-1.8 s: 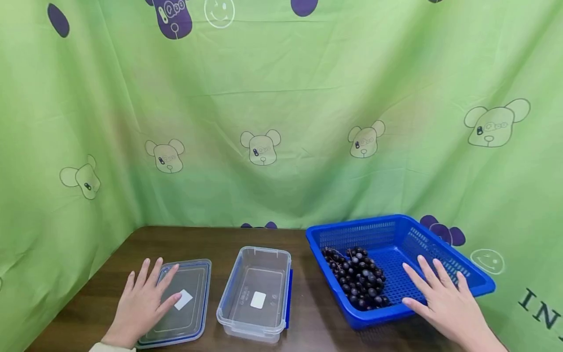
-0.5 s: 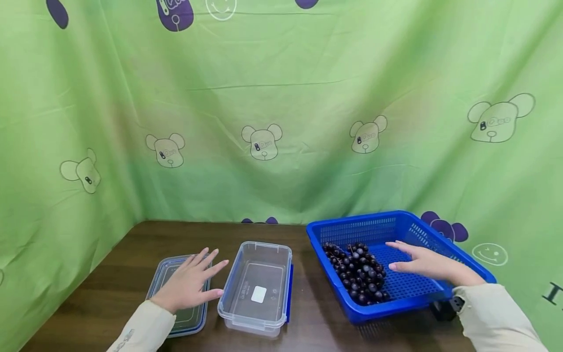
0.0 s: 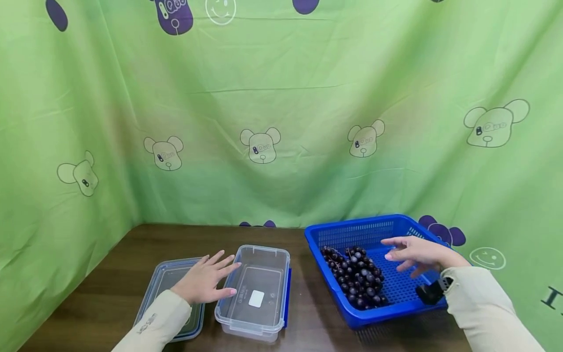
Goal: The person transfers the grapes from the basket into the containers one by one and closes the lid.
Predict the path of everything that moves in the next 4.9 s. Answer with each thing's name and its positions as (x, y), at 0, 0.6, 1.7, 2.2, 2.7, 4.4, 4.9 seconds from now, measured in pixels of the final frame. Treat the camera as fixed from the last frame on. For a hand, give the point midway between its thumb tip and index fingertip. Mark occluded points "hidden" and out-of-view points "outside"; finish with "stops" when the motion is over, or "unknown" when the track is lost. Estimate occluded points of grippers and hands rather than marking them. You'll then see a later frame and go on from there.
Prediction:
bunch of dark purple grapes: (363, 277) (363, 277) (365, 275) (365, 275) (366, 275) (369, 261) (368, 244)
right hand: (399, 251) (382, 239) (380, 256) (378, 262) (376, 263) (382, 247) (384, 234)

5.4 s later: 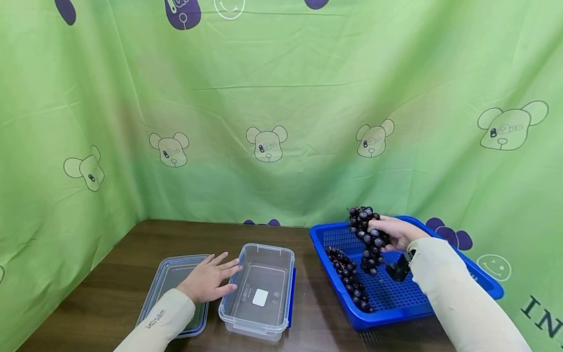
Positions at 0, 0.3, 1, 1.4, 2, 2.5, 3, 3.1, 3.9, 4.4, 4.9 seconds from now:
bunch of dark purple grapes: (369, 237) (356, 232) (330, 235) (311, 240) (277, 245) (263, 257) (259, 268) (259, 269) (254, 279) (252, 280) (248, 284)
right hand: (383, 225) (371, 224) (346, 224) (328, 227) (294, 233) (282, 246) (277, 258) (277, 260) (274, 268) (273, 270) (268, 276)

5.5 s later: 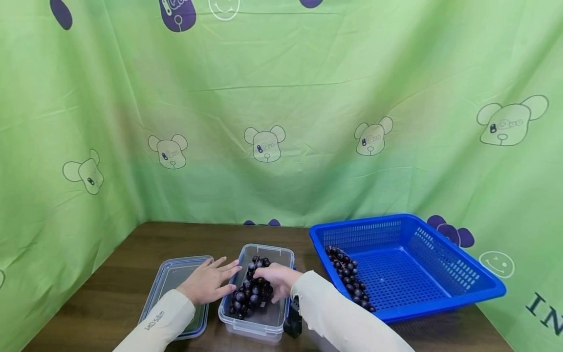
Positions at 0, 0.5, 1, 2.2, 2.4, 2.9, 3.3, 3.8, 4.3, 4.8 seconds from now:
right hand: (273, 276) (290, 264) (324, 257) (372, 252) (372, 254) (364, 270) (360, 269) (364, 270) (365, 268) (362, 273)

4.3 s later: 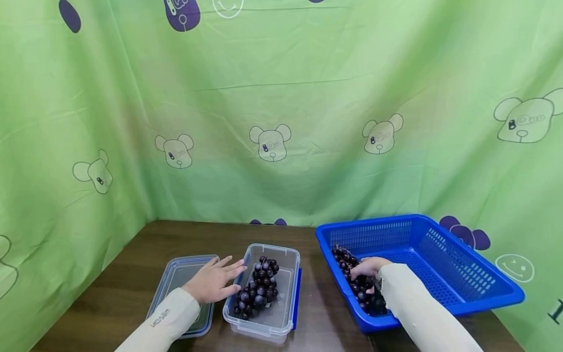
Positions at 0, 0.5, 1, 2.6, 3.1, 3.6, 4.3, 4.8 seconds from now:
bunch of dark purple grapes: (358, 279) (355, 279) (343, 274) (335, 266) (330, 254) (327, 248) (316, 241) (305, 234)
right hand: (373, 270) (369, 275) (365, 265) (378, 258) (379, 243) (375, 239) (362, 233) (353, 226)

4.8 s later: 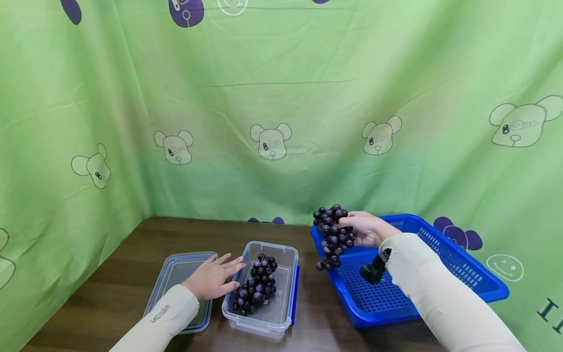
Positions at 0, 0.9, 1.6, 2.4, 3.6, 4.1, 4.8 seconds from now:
bunch of dark purple grapes: (333, 235) (297, 244) (288, 254) (278, 274) (271, 281) stops
right hand: (352, 225) (316, 234) (308, 244) (302, 264) (289, 275) (287, 271) (295, 263)

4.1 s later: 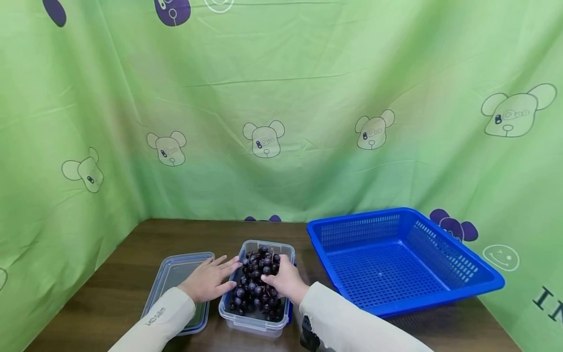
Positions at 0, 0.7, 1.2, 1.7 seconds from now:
right hand: (283, 269) (291, 261) (293, 264) (286, 251)

